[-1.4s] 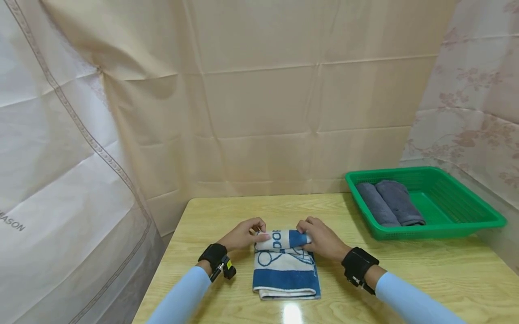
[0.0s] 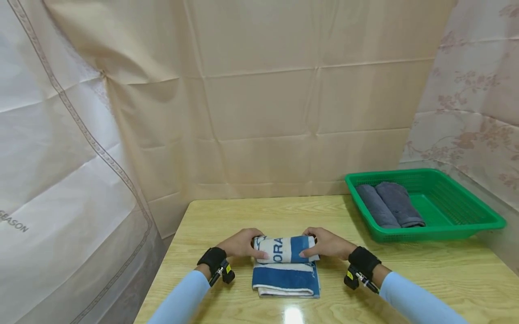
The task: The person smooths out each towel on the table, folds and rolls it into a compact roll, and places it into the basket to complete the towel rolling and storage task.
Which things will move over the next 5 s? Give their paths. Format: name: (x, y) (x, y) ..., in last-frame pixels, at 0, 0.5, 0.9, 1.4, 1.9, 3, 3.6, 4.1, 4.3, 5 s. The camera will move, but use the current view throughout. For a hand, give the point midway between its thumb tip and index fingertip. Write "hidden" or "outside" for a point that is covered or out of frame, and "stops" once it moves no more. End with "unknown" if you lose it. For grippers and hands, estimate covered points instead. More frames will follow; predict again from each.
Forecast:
blue and white printed towel: (285, 263) (283, 251) (283, 250) (283, 251) (284, 253) (283, 250) (283, 251) (284, 254) (285, 255) (295, 242)
left hand: (268, 248) (269, 242) (268, 243) (268, 244) (266, 240) (266, 251) (267, 246) (270, 251) (271, 252) (281, 238)

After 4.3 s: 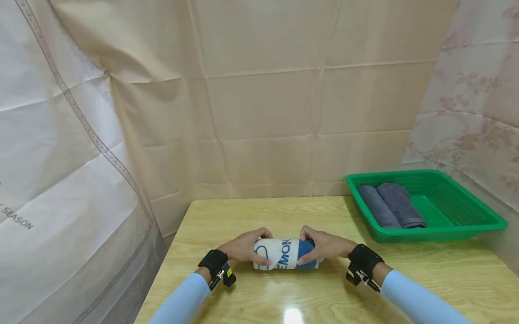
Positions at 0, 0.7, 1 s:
blue and white printed towel: (286, 254) (297, 241) hidden
left hand: (272, 251) (283, 237) unknown
right hand: (301, 250) (311, 241) unknown

